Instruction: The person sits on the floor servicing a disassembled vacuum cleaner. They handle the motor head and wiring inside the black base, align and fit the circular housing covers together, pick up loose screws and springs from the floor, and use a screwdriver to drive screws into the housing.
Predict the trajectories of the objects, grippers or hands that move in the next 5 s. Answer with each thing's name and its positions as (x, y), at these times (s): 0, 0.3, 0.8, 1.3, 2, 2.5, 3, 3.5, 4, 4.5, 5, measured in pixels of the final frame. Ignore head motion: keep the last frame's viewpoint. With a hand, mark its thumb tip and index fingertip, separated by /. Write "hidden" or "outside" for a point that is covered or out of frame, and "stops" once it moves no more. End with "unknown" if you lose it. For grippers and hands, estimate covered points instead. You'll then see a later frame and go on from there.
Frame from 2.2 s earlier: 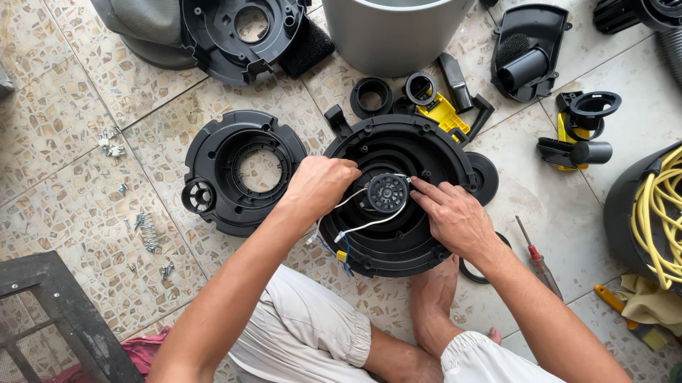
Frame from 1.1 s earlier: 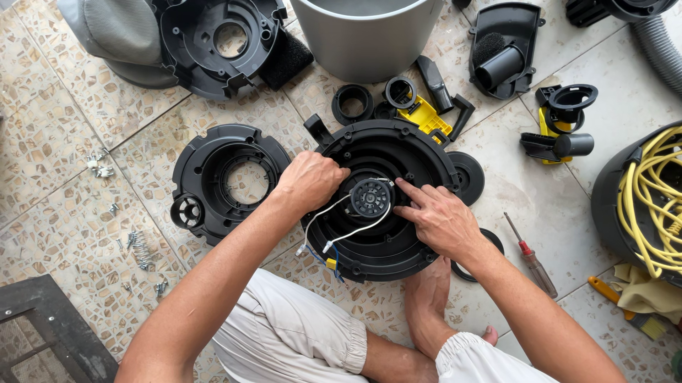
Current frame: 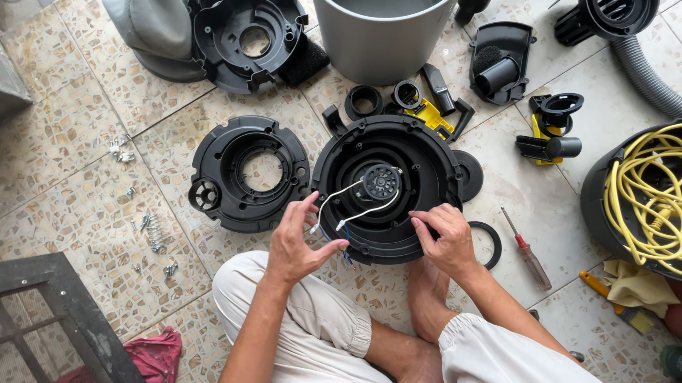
black rubber gasket ring: (475, 246) (475, 246) (475, 246) (475, 246) (475, 246) (479, 246) (492, 230) (463, 207) (435, 201) (432, 197) (427, 199)
white and blue motor wires with yellow capacitor: (335, 226) (335, 219) (325, 217) (311, 210) (314, 217) stops
left hand: (348, 243)/(315, 192) (350, 238)/(326, 189) (339, 226)/(326, 191) (309, 215)/(300, 185) (277, 193)/(276, 176) (267, 188)/(270, 176) (269, 190)/(272, 178) (280, 194)/(281, 182) (296, 201)/(289, 188) (297, 201)/(291, 188) (305, 206)/(302, 194)
right hand: (414, 219)/(413, 214) (406, 216)/(406, 215) (390, 224)/(391, 223) (422, 227)/(424, 224) (461, 239)/(467, 225) (459, 265)/(462, 230) (478, 246)/(482, 230) (457, 239)/(453, 224) (439, 237)/(428, 223) (435, 231)/(426, 217) (429, 232)/(423, 220)

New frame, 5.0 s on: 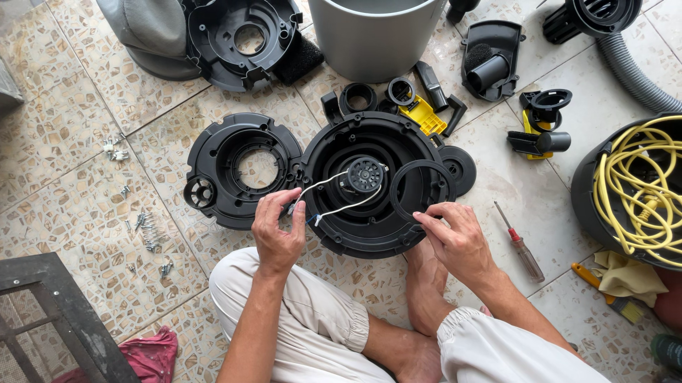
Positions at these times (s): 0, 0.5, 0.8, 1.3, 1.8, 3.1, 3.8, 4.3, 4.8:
black rubber gasket ring: (422, 191) (421, 195) (425, 198) (425, 197) (404, 185) (361, 213) (359, 198) (366, 201) (375, 218)
white and blue motor wires with yellow capacitor: (309, 215) (321, 210) (309, 215) (309, 215) (313, 216) (339, 207) (366, 190) (370, 202) (381, 227)
left hand: (301, 202)/(298, 190) (334, 212)/(331, 207) (417, 237)/(410, 227) (297, 215)/(292, 209) (316, 215)/(305, 201) (288, 167)/(356, 176) (270, 169)/(353, 169) (356, 216)/(353, 206) (380, 252)/(363, 242)
right hand: (424, 227)/(418, 215) (426, 230)/(426, 211) (424, 238)/(425, 220) (429, 231)/(423, 223) (415, 219)/(406, 211) (389, 251)/(371, 238) (396, 231)/(375, 214) (393, 242)/(373, 226) (394, 247)/(382, 242)

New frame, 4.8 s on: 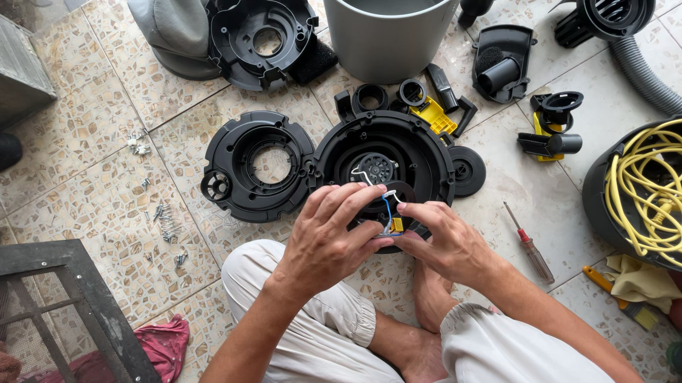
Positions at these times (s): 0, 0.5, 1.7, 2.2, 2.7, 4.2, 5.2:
black rubber gasket ring: (384, 211) (402, 204) (378, 183) (376, 177) (376, 174) (372, 180) (373, 179)
white and blue motor wires with yellow capacitor: (389, 217) (366, 196) (358, 219) (337, 209) stops
left hand: (388, 244)/(372, 233) (351, 206)/(340, 205) (338, 193)/(346, 189) (345, 170)/(349, 154) (352, 165)/(357, 153) (338, 174)/(368, 151) (346, 183)/(356, 158)
right hand: (402, 243)/(390, 236) (431, 252)/(408, 234) (403, 201)/(385, 195) (399, 183)/(406, 172) (402, 173)/(404, 163) (389, 196)/(395, 163) (391, 198)/(395, 167)

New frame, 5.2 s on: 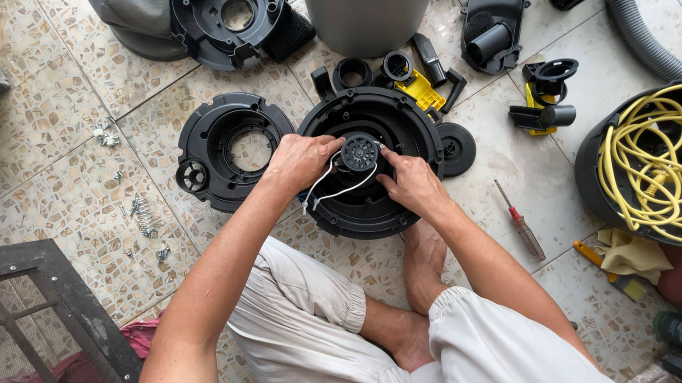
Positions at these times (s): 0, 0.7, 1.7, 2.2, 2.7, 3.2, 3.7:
left hand: (332, 166)/(341, 140) (338, 179)/(340, 138) (337, 180)/(354, 132) (326, 165)/(342, 140) (329, 153)/(353, 136) (326, 145)/(352, 136) (318, 168)/(333, 157)
right hand: (378, 180)/(382, 147) (377, 188)/(383, 141) (373, 185)/(378, 138) (400, 179)/(389, 172) (398, 174)/(396, 178) (400, 173)/(396, 176) (402, 175)/(387, 168)

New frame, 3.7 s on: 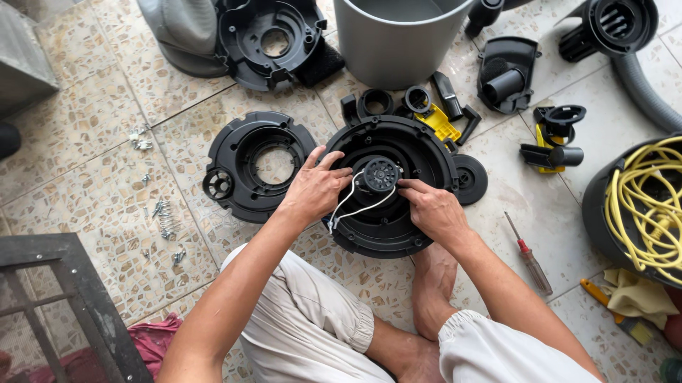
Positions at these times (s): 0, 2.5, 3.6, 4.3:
left hand: (335, 187)/(349, 178) (271, 152)/(285, 162) (295, 157)/(301, 162) (301, 178)/(298, 178)

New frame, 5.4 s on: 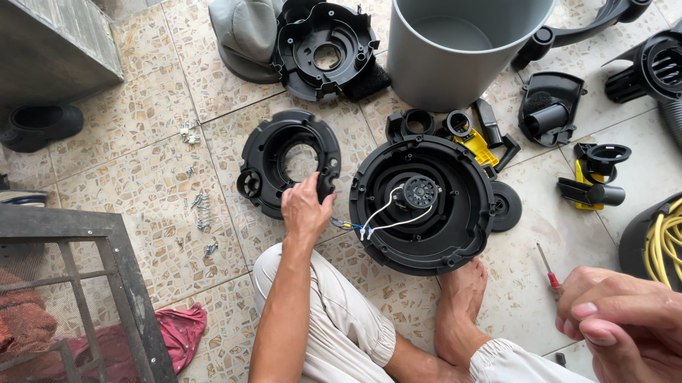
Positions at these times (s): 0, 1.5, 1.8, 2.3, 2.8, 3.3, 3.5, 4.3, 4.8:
round black housing cover with center hole and small spoked vent: (291, 164) (534, 198) (471, 216) (457, 223) (533, 209) (504, 208) (506, 208) (504, 210) (583, 224)
white and blue motor wires with yellow capacitor: (362, 229) (362, 229) (362, 229) (368, 234) (372, 233) (379, 240) (378, 241) (382, 245) (412, 240)
left hand: (334, 196)/(315, 172) (388, 258)/(367, 223) (379, 246)/(360, 211) (375, 242)/(370, 224) (377, 238)/(372, 221) (378, 243)/(377, 217) (368, 243)/(374, 216) (360, 246)/(378, 221) (376, 254)/(403, 217)
right hand: (592, 318)/(590, 300) (570, 231)/(572, 216) (528, 240)/(534, 222) (516, 245)/(526, 227) (568, 247)/(576, 240) (548, 245)/(560, 232) (549, 247)/(560, 234) (547, 246)/(547, 231) (539, 253)/(519, 247)

